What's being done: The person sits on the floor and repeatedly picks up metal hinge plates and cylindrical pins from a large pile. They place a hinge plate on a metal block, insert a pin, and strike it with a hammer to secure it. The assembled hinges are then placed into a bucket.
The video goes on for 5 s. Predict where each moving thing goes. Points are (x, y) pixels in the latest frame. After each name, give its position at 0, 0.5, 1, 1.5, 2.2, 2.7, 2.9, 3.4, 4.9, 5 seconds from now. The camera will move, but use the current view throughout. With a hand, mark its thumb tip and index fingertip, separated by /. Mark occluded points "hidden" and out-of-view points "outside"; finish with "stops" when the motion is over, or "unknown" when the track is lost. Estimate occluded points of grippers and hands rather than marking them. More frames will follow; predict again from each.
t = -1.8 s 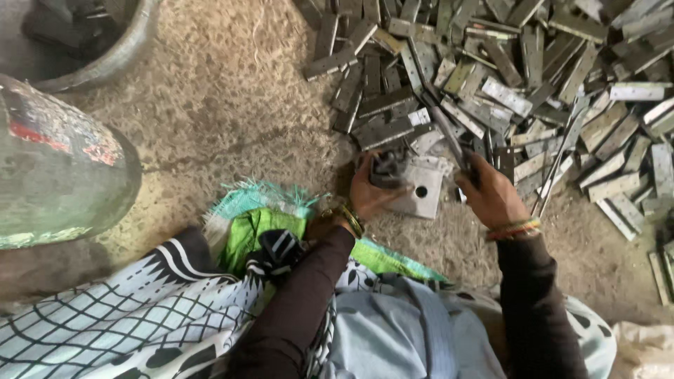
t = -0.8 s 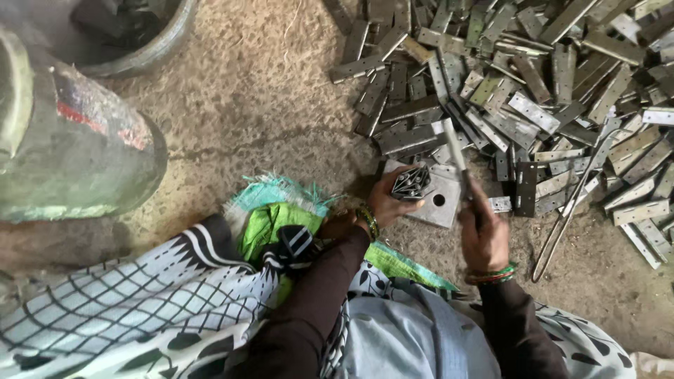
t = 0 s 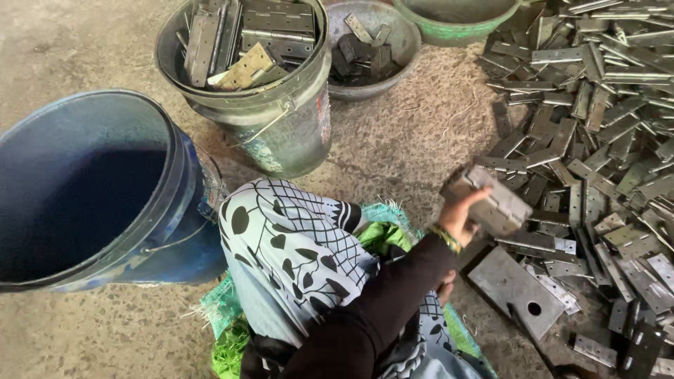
stack of metal hinges: (489, 201) (372, 126) (248, 47) hidden hidden hidden hidden hidden hidden hidden
stack of metal hinges: hidden hidden hidden hidden (502, 275) (502, 276) (506, 286) (481, 270) (472, 282) (470, 283)
right hand: (560, 348)/(566, 342) (540, 357)/(546, 347) (545, 360)/(551, 345) outside (598, 325)/(601, 323) outside (635, 358)/(657, 365) (598, 365)/(606, 341) (572, 299)/(593, 296) (604, 318)/(645, 327)

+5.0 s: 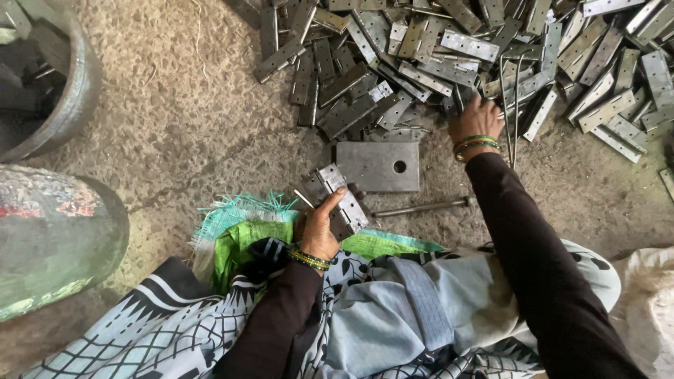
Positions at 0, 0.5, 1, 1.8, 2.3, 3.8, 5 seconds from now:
stack of metal hinges: (337, 200) (325, 204) (313, 194) (319, 194) (320, 197) (331, 182) (342, 191)
left hand: (344, 212)/(347, 189) (327, 190)/(340, 185) (318, 190)/(323, 186) (334, 216)/(330, 182) (327, 220)/(329, 184) (335, 183)/(342, 177) (341, 178)/(351, 174)
right hand: (443, 117)/(469, 98) (419, 142)/(419, 143) (416, 122)/(428, 98) (417, 139)/(410, 115) (385, 162)/(391, 151) (367, 158)/(363, 148) (427, 150)/(415, 132)

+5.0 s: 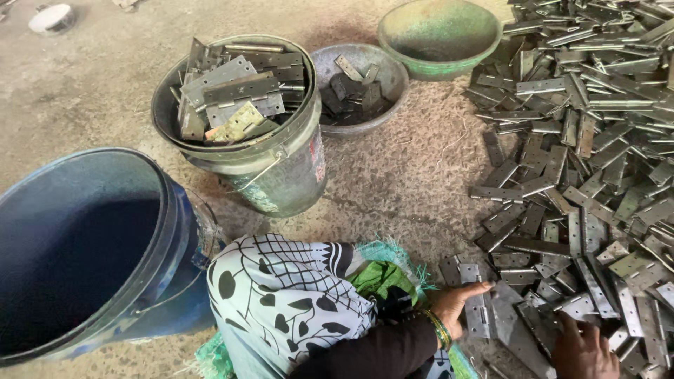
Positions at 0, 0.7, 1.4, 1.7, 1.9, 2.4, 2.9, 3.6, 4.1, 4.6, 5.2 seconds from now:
stack of metal hinges: (474, 295) (460, 308) (467, 314) (462, 316) (458, 308) (449, 303) (449, 304) (447, 297) (446, 297) (449, 287) (447, 299)
left hand: (485, 285)/(489, 290) (476, 295)/(476, 299) (473, 306)/(474, 308) (472, 307)/(474, 309) (458, 311)/(469, 304) (444, 319)/(459, 294) (458, 315)/(461, 298) (455, 299)/(462, 293) (444, 310)/(460, 289) (453, 288)/(455, 296) (458, 310)/(462, 297)
right hand: (558, 334)/(557, 310) (557, 319)/(563, 316) (543, 331)/(550, 302) (530, 330)/(557, 322) (527, 326)/(551, 319) (533, 313)/(543, 296) (547, 319)/(574, 305) (504, 315)/(488, 320) (509, 312)/(494, 320) (456, 326)/(466, 302) (508, 324)/(525, 318)

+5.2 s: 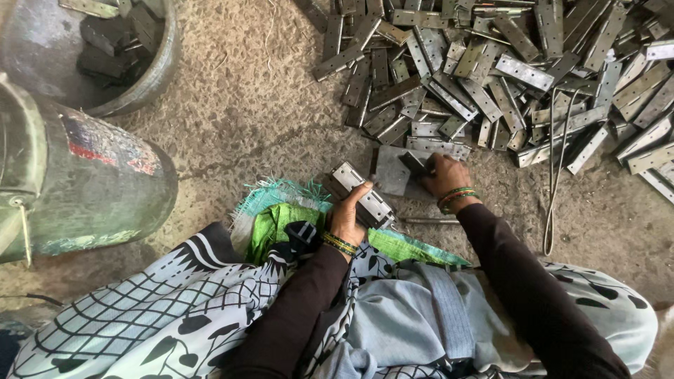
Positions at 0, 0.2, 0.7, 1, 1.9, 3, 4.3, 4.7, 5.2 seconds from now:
long steel bolt used as a hammer: (440, 221) (440, 221) (440, 221) (440, 221) (440, 221) (438, 211) (406, 158) (390, 180) (418, 135)
stack of metal hinges: (361, 195) (358, 194) (361, 195) (363, 192) (405, 170) (402, 166) (402, 179) (403, 175) (402, 168)
left hand: (374, 198)/(373, 183) (366, 189)/(368, 184) (368, 194)/(366, 182) (364, 188)/(370, 182) (419, 184)/(409, 152) (414, 186)/(403, 158) (415, 193)/(406, 163) (413, 190)/(407, 166) (413, 195)/(404, 170)
right hand: (422, 177)/(432, 161) (427, 152)/(433, 135) (425, 176)/(422, 152) (418, 160)/(418, 151) (427, 194)/(431, 172) (456, 215)/(453, 205) (443, 185)/(439, 191) (428, 192)/(428, 199) (438, 169)/(439, 167)

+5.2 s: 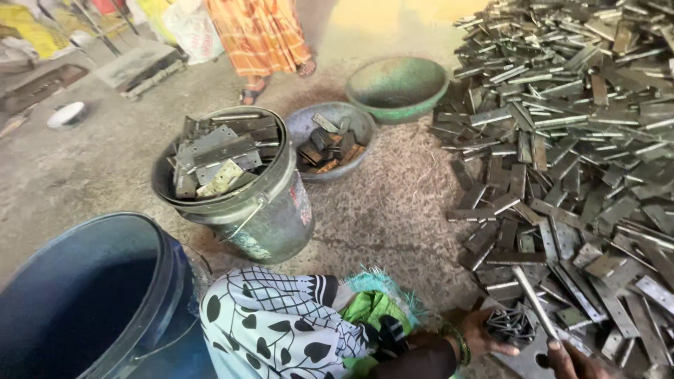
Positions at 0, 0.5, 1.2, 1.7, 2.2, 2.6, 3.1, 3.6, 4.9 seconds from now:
long steel bolt used as a hammer: (536, 305) (540, 236) (552, 317) (578, 353) outside stops
stack of metal hinges: (510, 324) (524, 334) (529, 341) (521, 333) (513, 345) (494, 339) (491, 274) (203, 170) hidden
left hand: (514, 357)/(511, 328) (529, 366)/(526, 334) (527, 361)/(525, 330) (528, 364)/(525, 333) (519, 369)/(517, 334) (504, 342)/(501, 334) (463, 263)/(475, 259) (148, 174)/(174, 145) (465, 276)/(470, 272)
right hand: (550, 345)/(552, 347) (556, 270)/(556, 280) (600, 299)/(618, 296) (610, 364)/(639, 354) (521, 377)/(542, 335) (517, 376)/(537, 334) (626, 356)/(630, 340) (612, 344)/(613, 331) (520, 273)/(522, 252)

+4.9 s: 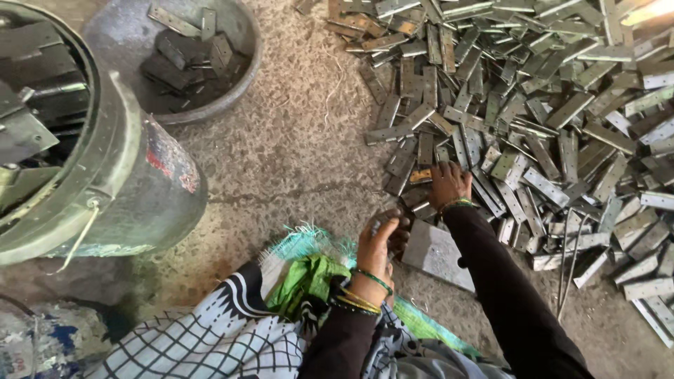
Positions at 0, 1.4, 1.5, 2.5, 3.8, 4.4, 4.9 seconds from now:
stack of metal hinges: hidden (409, 253) (403, 253) (412, 249) (410, 257) (383, 245) (385, 245)
left hand: (393, 221)/(396, 215) (408, 245)/(403, 243) (403, 243)/(402, 242) (412, 243)/(420, 240) (419, 251)/(422, 246) (398, 241)/(400, 240) (400, 244)/(396, 237)
right hand: (432, 192)/(434, 169) (458, 225)/(460, 228) (456, 211)/(465, 211) (461, 265)/(472, 241) (501, 245)/(502, 245) (476, 247)/(477, 236) (527, 229)/(526, 228)

